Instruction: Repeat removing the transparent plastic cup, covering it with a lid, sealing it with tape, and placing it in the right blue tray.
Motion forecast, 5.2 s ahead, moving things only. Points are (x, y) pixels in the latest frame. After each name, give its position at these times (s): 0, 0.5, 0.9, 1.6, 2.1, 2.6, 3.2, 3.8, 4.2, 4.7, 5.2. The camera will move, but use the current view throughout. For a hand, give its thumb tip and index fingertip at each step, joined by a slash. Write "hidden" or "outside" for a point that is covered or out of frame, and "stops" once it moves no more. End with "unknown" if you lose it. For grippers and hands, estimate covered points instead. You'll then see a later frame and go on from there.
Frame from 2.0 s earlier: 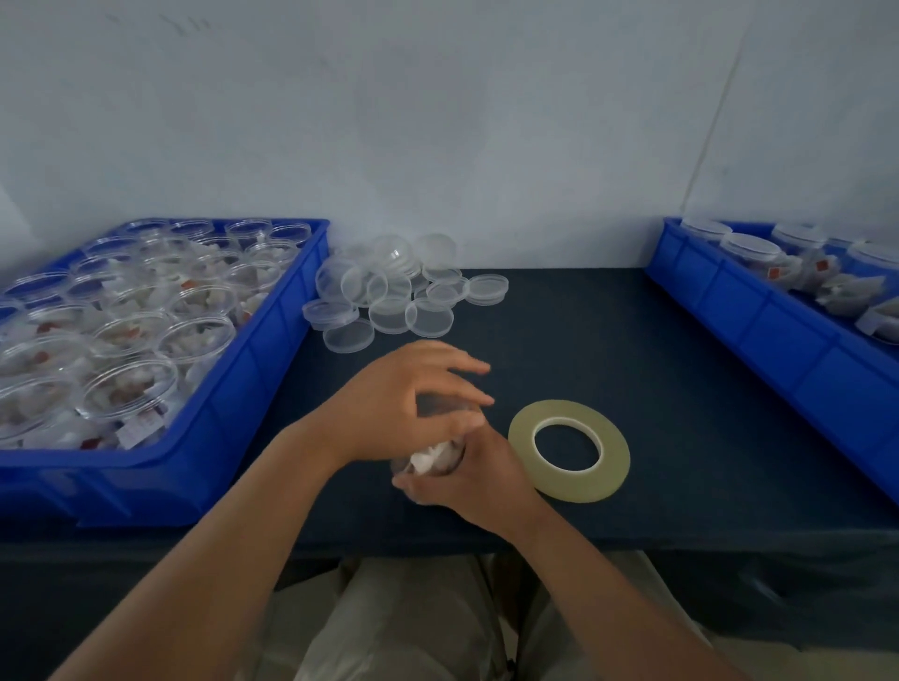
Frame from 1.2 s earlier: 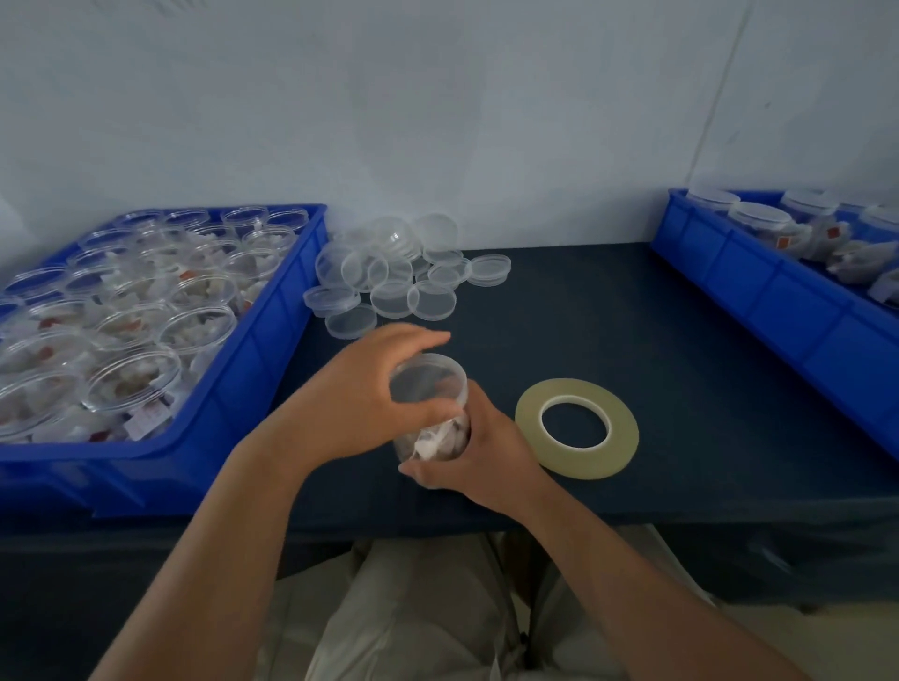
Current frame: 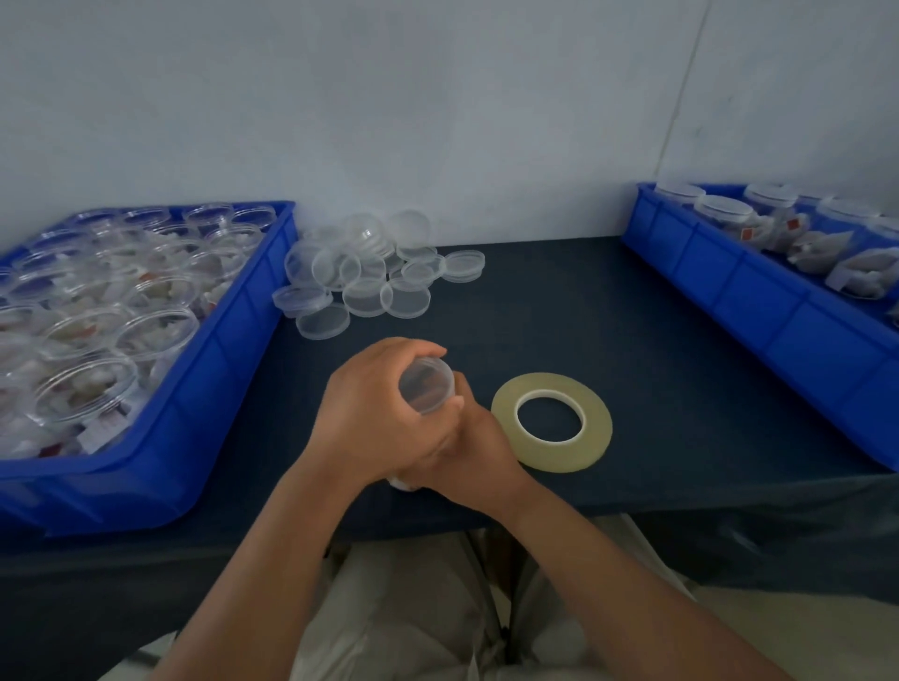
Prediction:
clear plastic cup with white sachets: (414, 438) (414, 434) (410, 419) (410, 419) (410, 419) (410, 419) (410, 419) (410, 419) (444, 460) (486, 470) (489, 478)
round translucent plastic lid: (417, 383) (409, 382) (413, 379) (413, 379) (413, 379) (413, 379) (413, 379) (413, 379) (437, 400) (502, 407) (513, 419)
yellowish tape roll: (551, 421) (548, 421) (547, 424) (528, 435) (526, 435) (518, 438) (559, 498) (555, 443) (549, 449) (571, 437) (580, 428)
left hand: (460, 397)/(443, 349) (448, 392)/(445, 354) (467, 390)/(446, 351) (477, 410)/(476, 406) (468, 419)/(473, 427) (478, 422)/(477, 410) (506, 429)/(514, 430) (427, 394)/(334, 352) (466, 414)/(416, 362) (487, 391)/(482, 368) (551, 445)/(491, 387)
right hand: (385, 460)/(421, 383) (519, 462)/(539, 396) (527, 461)/(550, 454) (515, 469)/(528, 464) (519, 465)/(528, 458) (533, 454)/(519, 469) (523, 460)/(503, 426) (531, 435)/(516, 449) (530, 449)/(517, 470) (526, 433)/(527, 462) (533, 434)/(536, 453)

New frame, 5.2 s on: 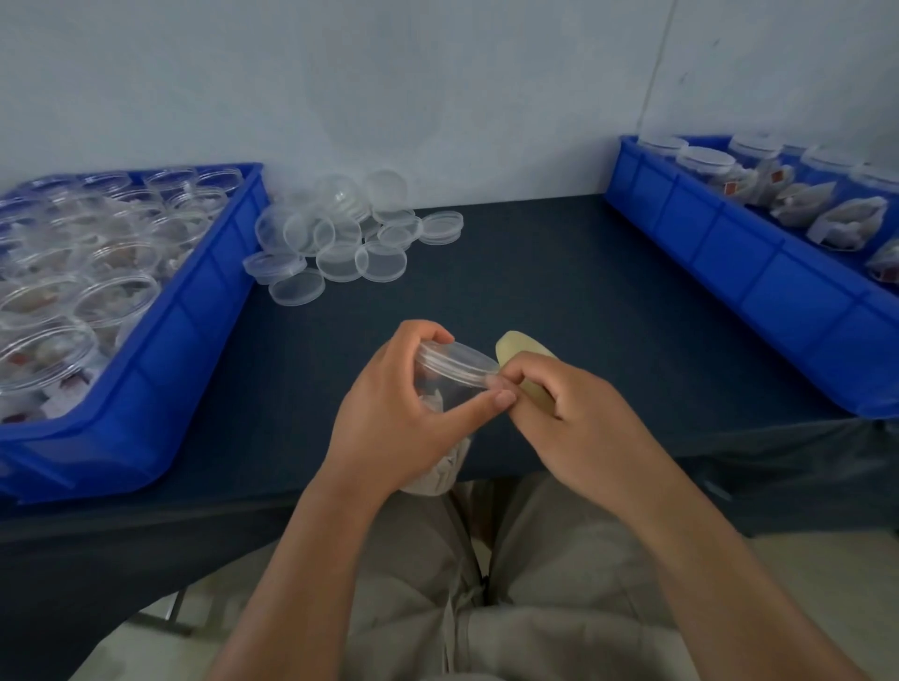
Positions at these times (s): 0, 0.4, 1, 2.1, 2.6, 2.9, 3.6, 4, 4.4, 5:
clear plastic cup with white sachets: (442, 425) (446, 426) (445, 428) (445, 434) (437, 444) (406, 448) (418, 461) (439, 434) (418, 436) (415, 466)
round translucent plastic lid: (458, 362) (463, 363) (464, 365) (459, 368) (449, 370) (422, 367) (447, 376) (455, 368) (428, 363) (436, 384)
yellowish tape roll: (537, 375) (544, 372) (546, 371) (535, 397) (544, 412) (536, 407) (535, 401) (535, 397) (516, 393) (523, 394)
left hand: (509, 394)/(455, 341) (516, 399)/(460, 342) (519, 398)/(462, 346) (497, 378)/(448, 347) (484, 385)/(445, 361) (434, 369)/(422, 370) (429, 365)/(446, 362) (411, 346)/(419, 308) (453, 359)/(412, 318) (405, 347)/(442, 360)
right hand: (496, 386)/(500, 406) (494, 391)/(503, 410) (504, 394)/(499, 401) (504, 395)/(499, 421) (497, 403)/(481, 403) (529, 382)/(504, 362) (503, 385)/(473, 380) (497, 390)/(497, 387) (497, 397)/(489, 356) (512, 390)/(499, 370)

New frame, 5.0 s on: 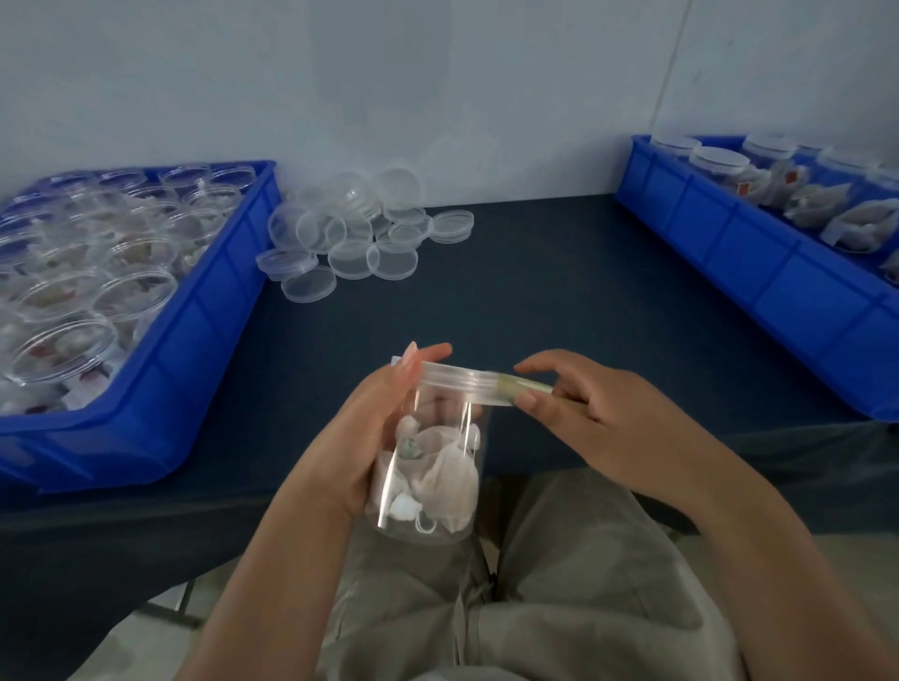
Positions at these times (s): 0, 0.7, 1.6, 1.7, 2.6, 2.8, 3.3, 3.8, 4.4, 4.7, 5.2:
clear plastic cup with white sachets: (434, 461) (436, 454) (420, 434) (414, 445) (430, 443) (426, 441) (413, 432) (419, 476) (429, 449) (404, 435) (404, 452)
round translucent plastic lid: (452, 381) (452, 387) (430, 364) (425, 365) (449, 374) (438, 373) (423, 370) (422, 390) (445, 395) (417, 383) (401, 366)
yellowish tape roll: (538, 392) (535, 414) (509, 402) (522, 386) hidden hidden (504, 392) (522, 393) (570, 395) (546, 361) (547, 360)
left hand: (423, 344)/(456, 357) (397, 321)/(444, 347) (448, 366)/(415, 310) (421, 355)/(410, 314) (395, 349)/(427, 334) (485, 408)/(426, 332) (484, 413)/(399, 300) (446, 402)/(432, 343) (497, 446)/(444, 354) (472, 432)/(422, 352) (447, 410)/(402, 314)
right hand: (528, 388)/(513, 368) (500, 398)/(479, 384) (522, 400)/(493, 373) (530, 385)/(496, 362) (504, 395)/(491, 397) (493, 399)/(479, 399) (479, 410)/(466, 373) (496, 406)/(485, 352) (500, 411)/(484, 384) (479, 369)/(467, 362) (489, 362)/(480, 361)

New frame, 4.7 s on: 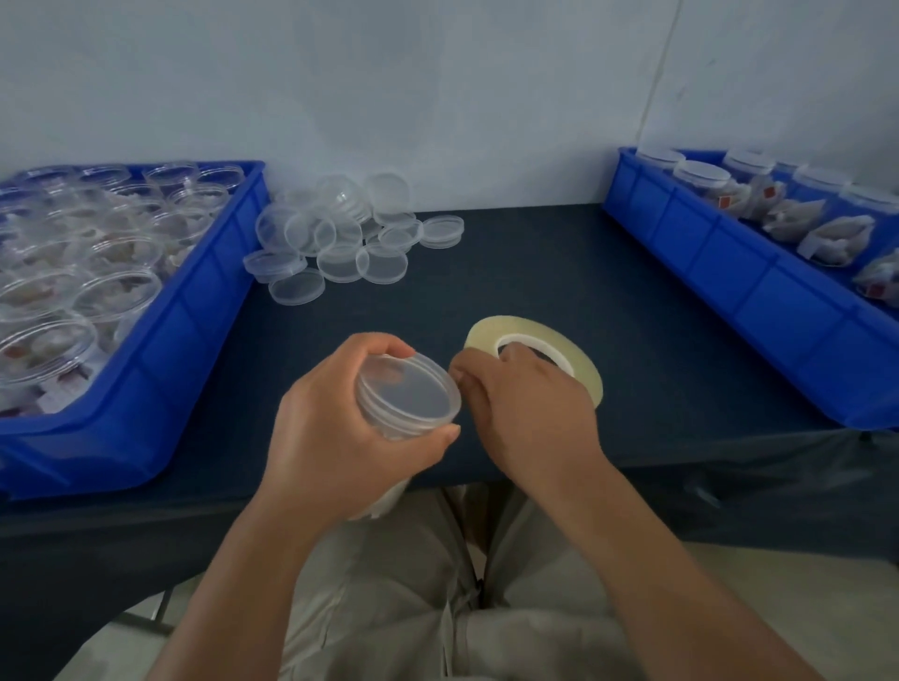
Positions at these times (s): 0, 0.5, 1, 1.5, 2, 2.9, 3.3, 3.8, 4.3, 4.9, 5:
clear plastic cup with white sachets: (395, 441) (397, 458) (385, 454) (408, 476) (411, 477) (579, 260) (787, 139) (731, 211) (711, 200) (703, 190) (703, 190)
round translucent plastic lid: (409, 389) (393, 372) (371, 369) (394, 379) (396, 381) (615, 208) (840, 83) (738, 190) (715, 184) (706, 174) (706, 174)
yellowish tape roll: (535, 368) (536, 366) (509, 381) stops
left hand: (463, 439)/(413, 357) (439, 416)/(395, 320) (406, 384)/(371, 326) (397, 373)/(414, 350) (392, 366)/(415, 360) (388, 359)/(405, 319) (408, 372)/(410, 366) (366, 409)/(391, 410) (370, 406)/(391, 410) (422, 363)/(437, 373) (417, 366)/(429, 385)
right hand: (470, 375)/(457, 367) (479, 367)/(469, 366) (449, 368)/(436, 360) (437, 362)/(416, 328) (462, 355)/(419, 333) (565, 269)/(614, 187) (776, 122)/(874, 79) (713, 206)/(730, 201) (736, 176)/(738, 197) (506, 292)/(493, 363) (432, 346)/(437, 417)

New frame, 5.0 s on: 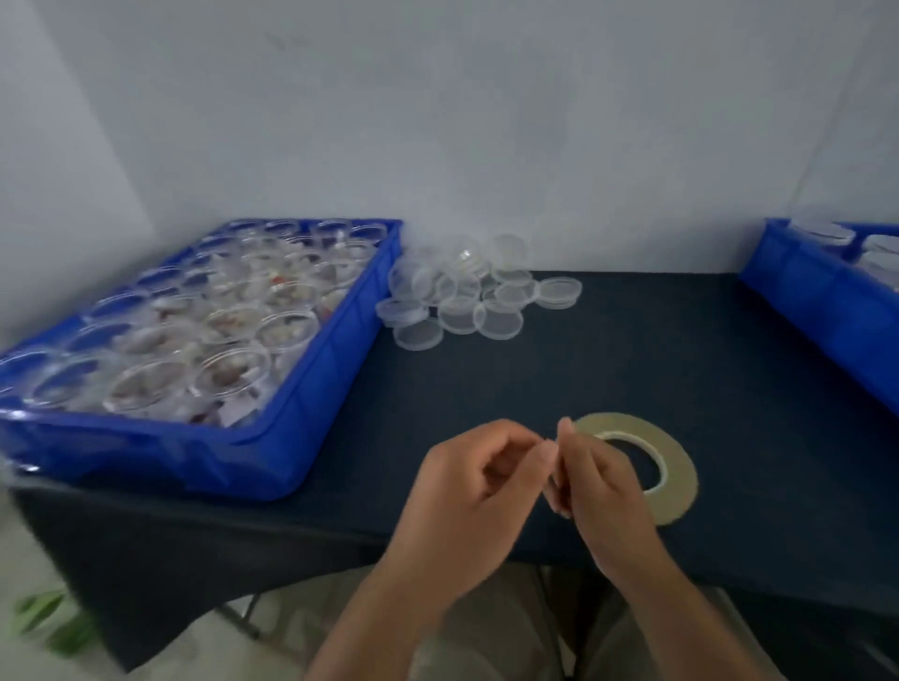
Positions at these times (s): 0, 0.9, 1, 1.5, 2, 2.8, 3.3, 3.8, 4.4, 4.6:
clear plastic cup with white sachets: (287, 348) (284, 356) (284, 352) (319, 259) (513, 422) (509, 418) (498, 436) (497, 458) (501, 451) (508, 443)
round translucent plastic lid: (499, 320) (499, 320) (499, 320) (499, 320) (499, 320) (449, 280) (488, 381) (496, 393) (512, 407) (503, 397)
left hand: (552, 444)/(561, 464) (308, 343)/(306, 353) (297, 352)/(307, 349) (345, 230)/(326, 228) (484, 313)/(489, 320) (435, 258)/(446, 274) (477, 348)/(493, 338) (551, 414)/(517, 371) (555, 425)/(567, 414) (545, 420)/(534, 361)
right hand: (560, 420)/(557, 495) (505, 470)/(524, 517) (507, 469)/(526, 518) (494, 471)/(491, 458) (464, 465)/(528, 404) (464, 459)/(524, 398) (454, 473)/(513, 409) (453, 479)/(499, 416) (460, 474)/(502, 409) (466, 471)/(511, 405)

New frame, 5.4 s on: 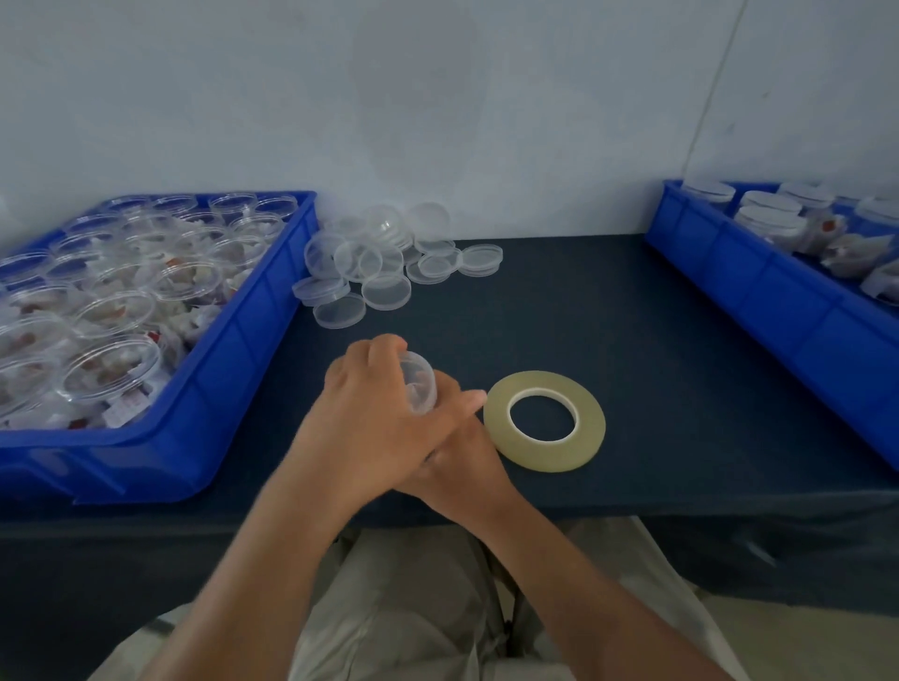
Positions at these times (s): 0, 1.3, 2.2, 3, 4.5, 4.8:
yellowish tape roll: (544, 420) (541, 419) (553, 408) (541, 470) (551, 449) (554, 449)
clear plastic cup with white sachets: (410, 424) (414, 421) (422, 403) (422, 403) (459, 451) (459, 450)
round translucent plastic lid: (400, 383) (408, 367) (418, 358) (418, 358) (477, 397) (478, 397)
left hand: (478, 394)/(403, 336) (451, 377)/(453, 357) (504, 386)/(503, 372) (503, 407)/(494, 409) (523, 445)/(465, 366) (523, 438)/(465, 369)
right hand: (370, 449)/(389, 380) (523, 470)/(530, 422) (534, 451)/(551, 440) (526, 457)/(510, 411) (520, 440)/(506, 440) (516, 436)/(505, 433)

